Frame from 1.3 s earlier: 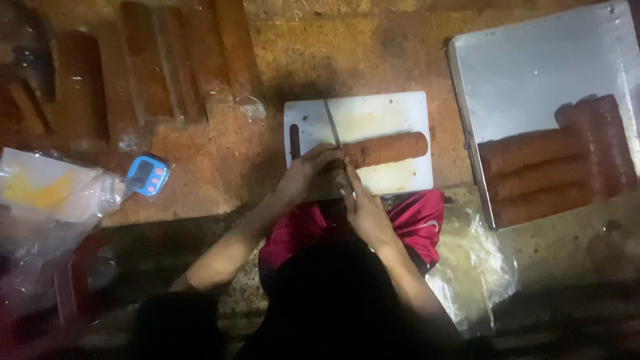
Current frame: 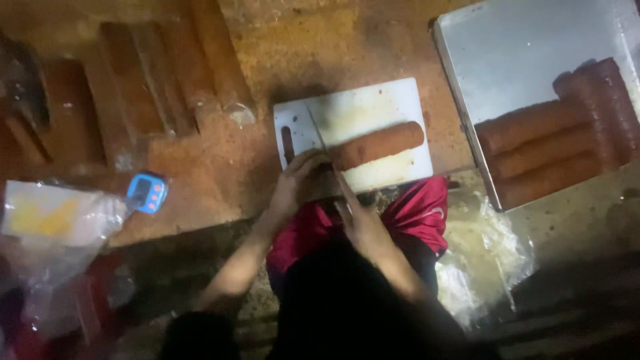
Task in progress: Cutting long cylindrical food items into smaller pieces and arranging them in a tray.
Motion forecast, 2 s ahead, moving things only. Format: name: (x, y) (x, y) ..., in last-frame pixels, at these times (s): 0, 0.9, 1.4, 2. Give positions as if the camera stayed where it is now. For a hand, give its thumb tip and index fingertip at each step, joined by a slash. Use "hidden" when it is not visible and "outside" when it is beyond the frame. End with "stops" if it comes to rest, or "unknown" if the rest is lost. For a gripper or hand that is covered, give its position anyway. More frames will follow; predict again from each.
kitchen knife: (327, 153) (422, 102) (447, 85) (447, 85)
long brown cylindrical food roll: (372, 147) (368, 149) (434, 127) outside
left hand: (327, 174)/(332, 157) (340, 180)/(328, 149) (400, 145)/(399, 111) outside
right hand: (335, 205)/(337, 177) (428, 156)/(435, 139) (466, 146)/(482, 101) outside

